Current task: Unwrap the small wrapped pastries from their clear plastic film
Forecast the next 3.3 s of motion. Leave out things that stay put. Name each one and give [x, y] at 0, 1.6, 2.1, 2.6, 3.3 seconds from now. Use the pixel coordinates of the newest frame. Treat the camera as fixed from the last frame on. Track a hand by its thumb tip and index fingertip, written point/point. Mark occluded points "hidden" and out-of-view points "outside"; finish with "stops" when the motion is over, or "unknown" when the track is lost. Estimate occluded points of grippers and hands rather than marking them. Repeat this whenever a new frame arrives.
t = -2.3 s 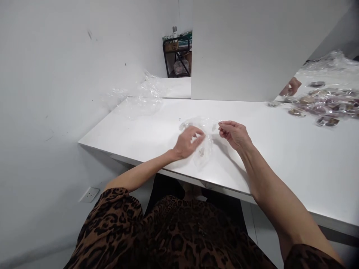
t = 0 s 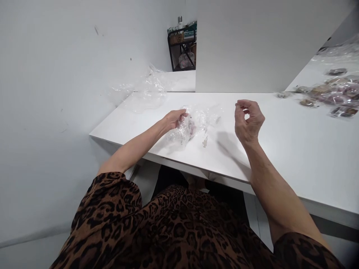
clear plastic film: [190, 127] [186, 69] [164, 66] [143, 62] [137, 141]
pink wrapped pastry: [191, 127] [201, 130] [201, 130] [201, 130] [197, 131]
left hand: [187, 106]/[189, 114] [140, 45]/[173, 45] unknown
right hand: [237, 106]/[234, 102] [205, 147]/[197, 146] [214, 149]/[209, 152] [217, 153]/[212, 154] [196, 132]/[200, 124]

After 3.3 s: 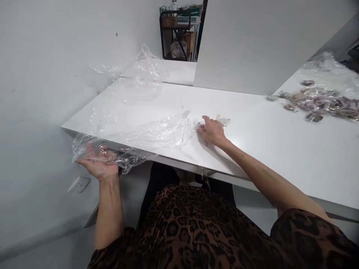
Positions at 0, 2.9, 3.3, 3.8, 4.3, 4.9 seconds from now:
clear plastic film: [135, 138] [144, 46] [166, 64] stops
clear plastic film: hidden [201, 86] [201, 86] [208, 115] [198, 125] [205, 136]
left hand: [68, 152]/[98, 140] [145, 45]/[139, 49] [192, 92]/[195, 89] [208, 117]/[207, 115] [207, 106]/[207, 106] [195, 118]/[192, 120]
right hand: [197, 129]/[200, 120] [202, 129]/[199, 128] [202, 131]/[199, 131] [210, 124]/[209, 115] [209, 131]/[205, 133] [218, 119]/[214, 120]

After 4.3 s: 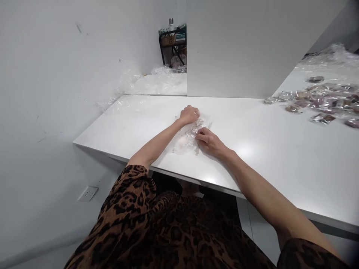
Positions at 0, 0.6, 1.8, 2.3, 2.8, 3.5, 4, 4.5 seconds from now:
clear plastic film: [192, 134] [199, 145] [183, 127] [181, 89] [184, 79] [148, 115] [150, 136] [145, 138]
pink wrapped pastry: hidden [194, 136] hidden [180, 136] [180, 136] [195, 135] [199, 133] [178, 143]
left hand: [198, 115]/[198, 116] [185, 128]/[183, 131] [177, 91]/[177, 97] [165, 50]/[185, 69] [154, 26]/[184, 27] [106, 123]/[113, 115] [112, 134]/[122, 125] [106, 141]/[113, 130]
right hand: [200, 141]/[196, 143] [206, 129]/[203, 130] [196, 136]/[201, 133] [202, 137]/[205, 135] [202, 138]/[205, 134] [192, 135]/[195, 127] [210, 132]/[215, 128] [178, 145]/[191, 143]

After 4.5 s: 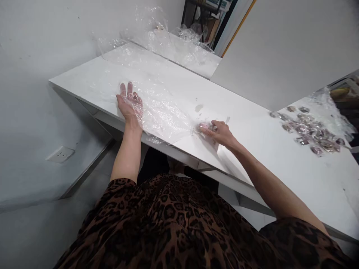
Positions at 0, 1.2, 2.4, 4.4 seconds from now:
clear plastic film: [157, 108] [155, 110] [148, 106] [158, 47]
pink wrapped pastry: [205, 126] [202, 128] [330, 127] hidden
brown wrapped pastry: [201, 130] [199, 129] [318, 131] hidden
left hand: [113, 95]/[122, 83] [115, 94]/[126, 83] [130, 84]/[136, 82] unknown
right hand: [200, 128]/[209, 129] [201, 130]/[199, 122] [347, 102]/[333, 108] [217, 124]/[212, 124]

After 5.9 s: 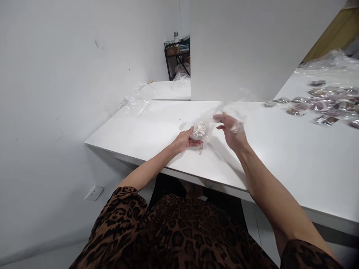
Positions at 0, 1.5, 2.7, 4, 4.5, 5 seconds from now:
clear plastic film: [206, 127] [200, 120] [207, 147] [210, 127] [199, 129] [201, 142]
left hand: [193, 126]/[200, 133] [196, 128]/[193, 130] [186, 124]/[192, 124] [180, 72]/[191, 74] [166, 107]/[155, 95] [200, 126]/[197, 127]
right hand: [220, 115]/[217, 118] [206, 133]/[213, 131] [209, 126]/[216, 129] unknown

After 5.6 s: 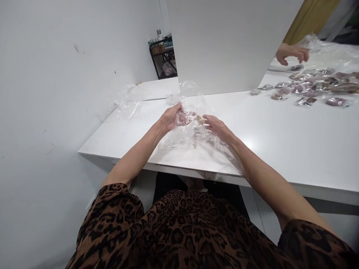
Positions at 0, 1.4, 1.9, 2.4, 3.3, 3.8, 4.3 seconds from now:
clear plastic film: [191, 126] [198, 130] [163, 131] [131, 132] [148, 142] [129, 74] [135, 86]
yellowish wrapped pastry: [200, 120] hidden [201, 124] [177, 142] [286, 97] hidden hidden
grey-purple wrapped pastry: [184, 117] [193, 117] [177, 142] [175, 149] [291, 97] hidden hidden
right hand: [202, 117]/[201, 118] [203, 122]/[202, 120] [198, 124]/[202, 122] [170, 150]/[178, 144] [278, 98]/[292, 91] [248, 119]/[257, 114] [247, 122]/[254, 116]

